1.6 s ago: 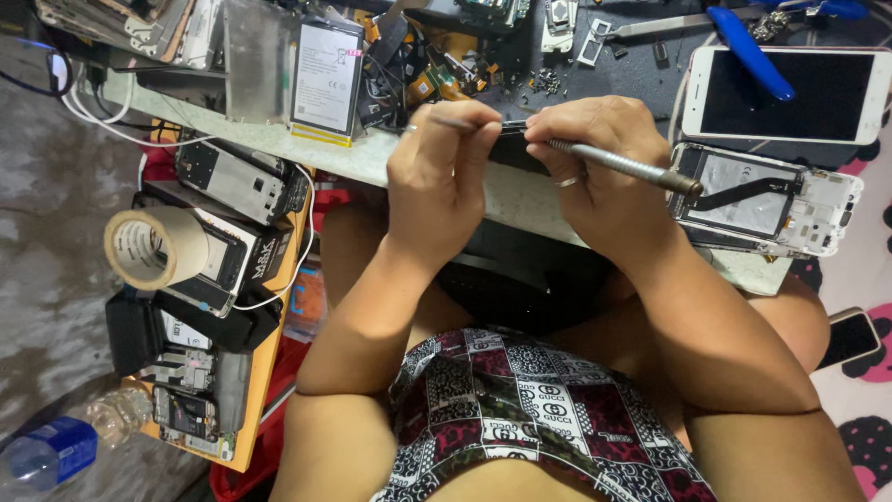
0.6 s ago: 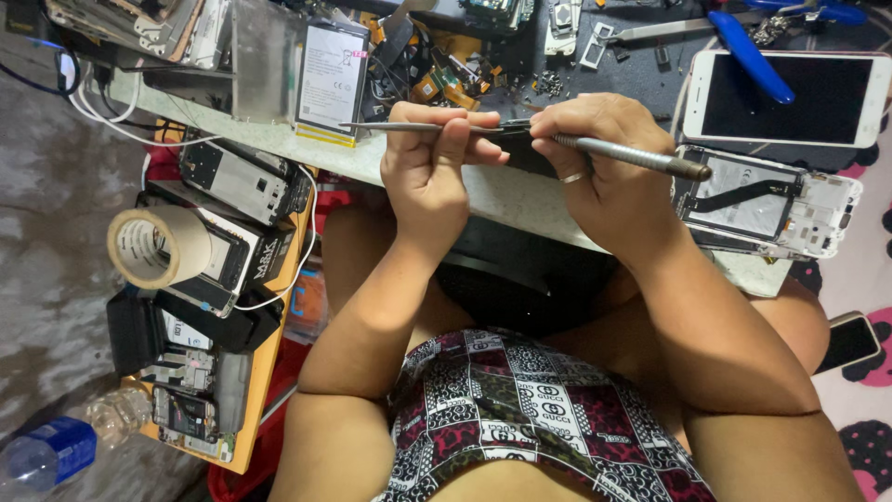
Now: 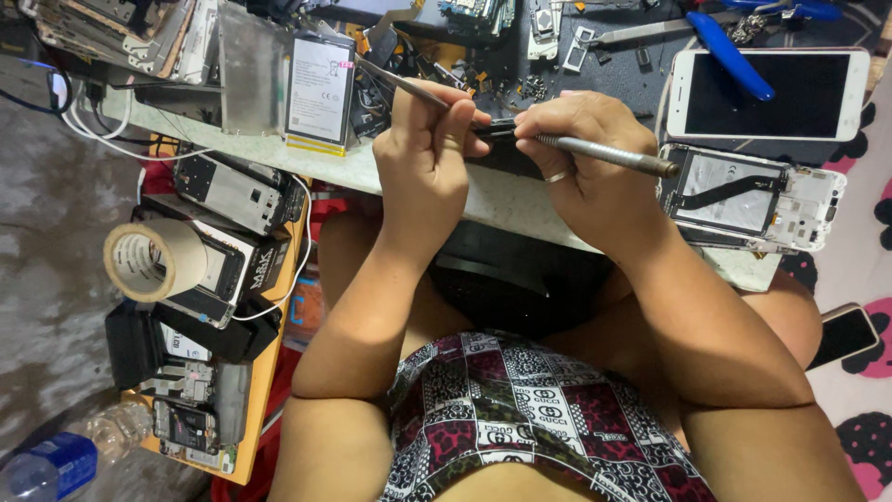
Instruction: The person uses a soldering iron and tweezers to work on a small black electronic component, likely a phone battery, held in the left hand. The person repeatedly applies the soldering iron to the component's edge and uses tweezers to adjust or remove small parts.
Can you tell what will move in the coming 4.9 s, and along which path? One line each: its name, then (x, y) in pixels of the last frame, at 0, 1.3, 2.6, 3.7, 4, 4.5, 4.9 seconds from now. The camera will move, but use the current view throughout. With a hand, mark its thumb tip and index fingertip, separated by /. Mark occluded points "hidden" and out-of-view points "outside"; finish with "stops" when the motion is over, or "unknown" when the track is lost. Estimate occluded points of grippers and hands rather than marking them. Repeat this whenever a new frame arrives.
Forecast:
black phone: (502, 145) (518, 146) (525, 149) (543, 142) (546, 142) (554, 144) (560, 145)
thin metal pry tool: (422, 95) (453, 125) (462, 92) (463, 119) (465, 115) (463, 112) (473, 102)
metal-handled craft knife: (594, 151) (608, 133) (630, 125) (644, 105) (646, 109) (683, 82) (684, 79)
left hand: (464, 98)/(460, 98) (484, 125)/(477, 118) (496, 97)/(488, 98) (502, 116)/(496, 112) (511, 113)/(503, 108) (508, 109)/(500, 102) (518, 101)/(513, 97)
right hand: (516, 140)/(529, 127) (532, 133)/(548, 130) (546, 129)/(560, 125) (566, 114)/(575, 119) (566, 117)/(577, 116) (595, 104)/(602, 104) (592, 99)/(607, 101)

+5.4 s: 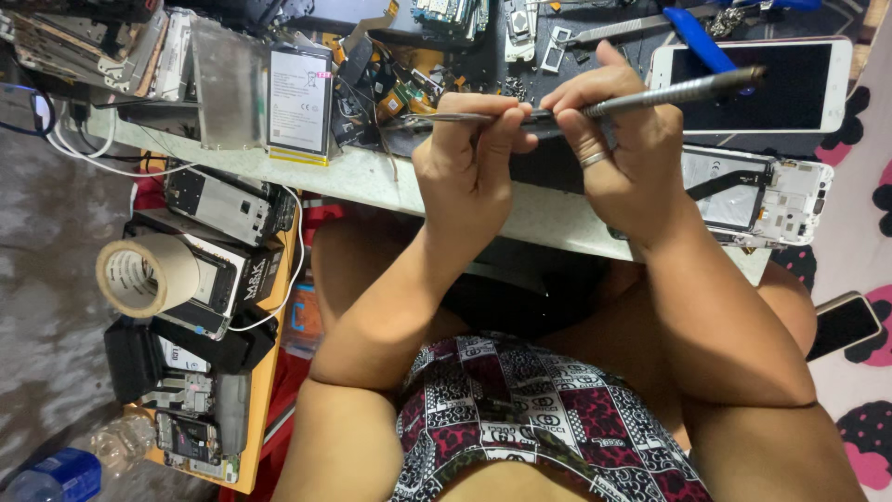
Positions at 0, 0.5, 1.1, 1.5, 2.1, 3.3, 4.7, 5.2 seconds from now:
black phone: (544, 151) (532, 143) (528, 144) (539, 143) (529, 140) (482, 142) (496, 135) (506, 127)
thin metal pry tool: (468, 117) (472, 67) (464, 65) (461, 72) (453, 69) (366, 106) (417, 155) (433, 170)
metal-handled craft knife: (652, 98) (638, 97) (645, 100) (674, 93) (656, 60) (605, 69) (632, 75) (640, 79)
left hand: (514, 111)/(508, 104) (519, 74)/(503, 81) (509, 74)/(493, 82) (506, 78)/(491, 86) (500, 73)/(488, 85) (401, 104)/(404, 99) (456, 134)/(437, 143) (471, 148)/(445, 157)
right hand: (558, 106)/(570, 108) (552, 105)/(562, 103) (553, 103)/(562, 109) (583, 106)/(593, 103) (573, 83)/(572, 75) (536, 87)/(544, 95) (542, 84)/(554, 86) (548, 85)/(559, 87)

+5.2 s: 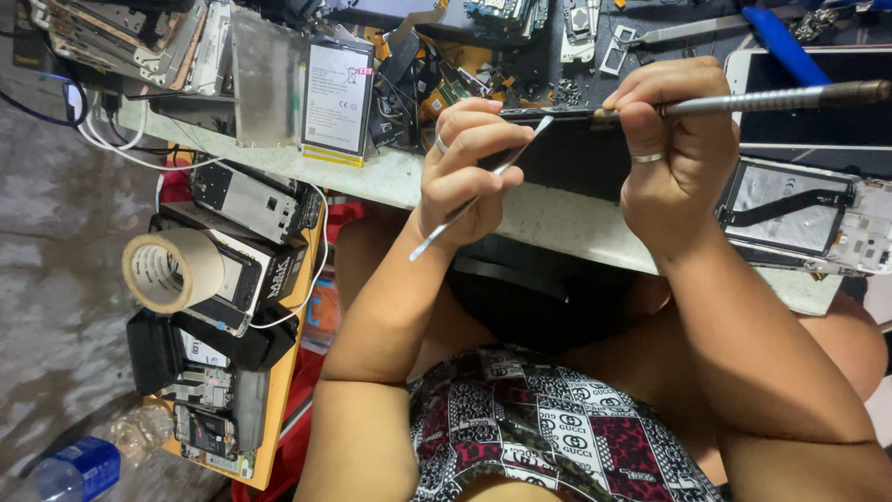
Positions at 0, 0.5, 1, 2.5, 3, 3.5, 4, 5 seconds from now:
thin metal pry tool: (482, 188) (491, 177) (461, 112) (464, 199) (453, 184) (441, 162) (400, 161) (458, 199)
metal-handled craft knife: (736, 103) (733, 110) (738, 115) (732, 118) (733, 126) (730, 125) (729, 126) (729, 117)
left hand: (526, 166)/(497, 175) (537, 147)/(514, 150) (515, 112)/(491, 107) (501, 169)/(470, 177) (497, 150)/(489, 157) (487, 138)/(465, 138) (448, 144)/(413, 141) (503, 175)/(471, 175)
right hand: (625, 104)/(633, 103) (629, 105)/(638, 108) (632, 109)/(642, 105) (655, 121)/(671, 113) (651, 131)/(671, 110) (652, 126)/(673, 108) (653, 129)/(675, 108) (650, 120)/(670, 103)

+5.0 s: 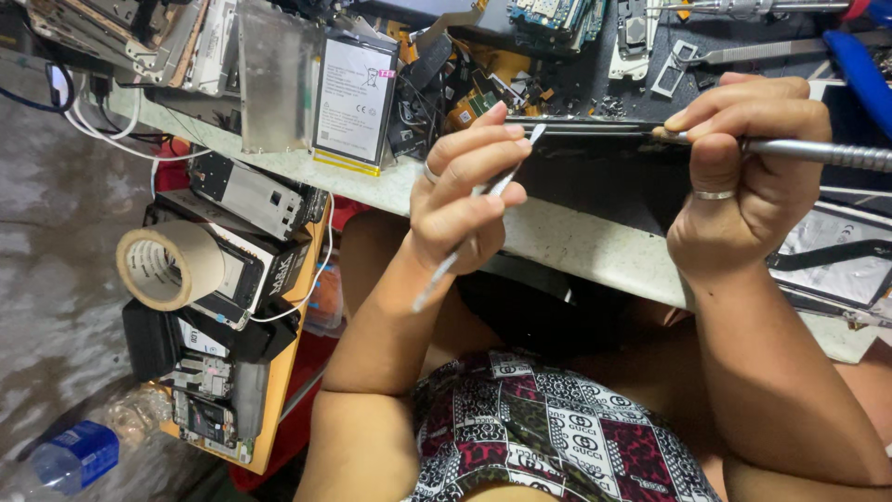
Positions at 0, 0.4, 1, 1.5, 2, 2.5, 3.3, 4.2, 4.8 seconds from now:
black phone: (602, 158) (602, 157) (604, 157) (607, 155) (601, 159) (588, 158) (580, 161) stops
thin metal pry tool: (481, 216) (494, 215) (490, 197) (495, 183) (484, 138) (481, 135) (491, 142) (489, 138) (494, 159)
metal-handled craft knife: (783, 149) (778, 151) (785, 149) (796, 131) (784, 146) (728, 188) (671, 233) (651, 232) (668, 237)
left hand: (530, 193)/(497, 192) (547, 184)/(510, 186) (538, 164)/(513, 166) (541, 154)/(516, 155) (536, 119)/(503, 118) (537, 115)/(502, 115) (546, 123)/(522, 122) (547, 120)/(516, 116) (544, 135)/(511, 135)
right hand: (696, 146)/(717, 126) (696, 147)/(715, 128) (698, 145)/(714, 123) (729, 135)/(735, 109) (694, 145)/(712, 120) (628, 159)/(651, 146) (597, 174)/(620, 170) (596, 173)/(603, 179) (602, 189)/(621, 185)

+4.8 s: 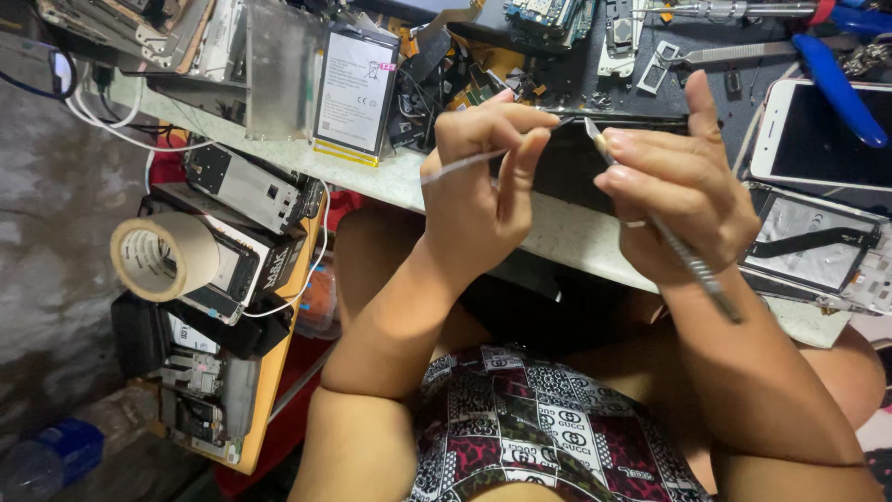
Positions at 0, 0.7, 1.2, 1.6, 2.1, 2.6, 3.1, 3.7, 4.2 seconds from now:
black phone: (577, 153) (578, 155) (569, 168) (560, 168) (548, 169) (525, 160) (531, 159) (532, 162) (533, 151)
thin metal pry tool: (498, 151) (511, 211) (487, 141) (492, 122) (481, 116) (390, 181) (442, 219) (426, 181) (406, 166)
metal-handled craft knife: (663, 226) (648, 229) (666, 244) (659, 240) (650, 229) (673, 193) (682, 182) (675, 185) (685, 156)
left hand: (545, 128)/(514, 128) (557, 183)/(511, 198) (540, 136)/(513, 133) (543, 123)/(507, 118) (520, 125)/(489, 106) (433, 166)/(396, 166) (480, 192)/(446, 202) (477, 157)/(443, 160) (451, 147)/(420, 145)
right hand: (601, 181)/(618, 177) (592, 181)/(611, 180) (589, 198)/(615, 189) (581, 194)/(601, 182) (568, 179)/(588, 173) (578, 157)/(601, 148) (579, 147)/(602, 142) (575, 151)/(602, 144) (581, 128)/(603, 124)

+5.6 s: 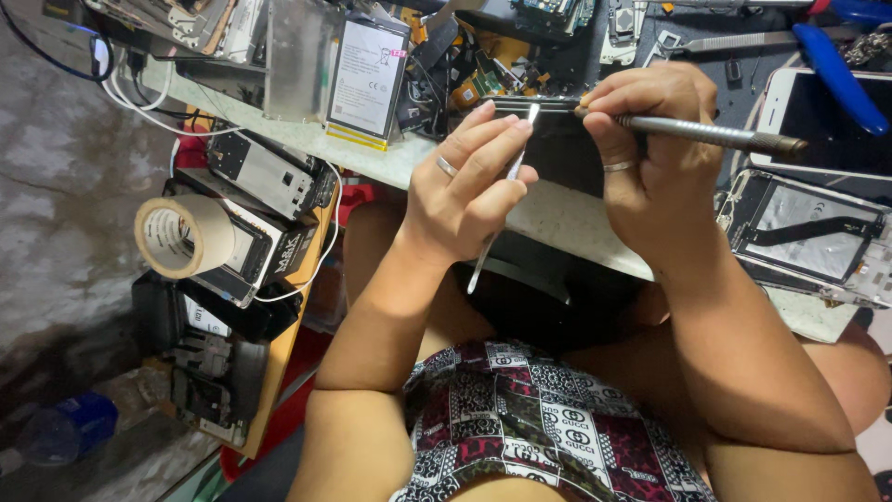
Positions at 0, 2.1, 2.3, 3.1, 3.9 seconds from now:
black phone: (560, 137) (570, 129) (563, 134) (557, 149) (531, 133)
metal-handled craft knife: (690, 131) (679, 172) (681, 164) (544, 37) (432, 43)
right hand: (589, 111)/(607, 110) (589, 133)/(616, 121) (596, 134)/(619, 123) (576, 143)/(606, 123) (567, 136)/(575, 123)

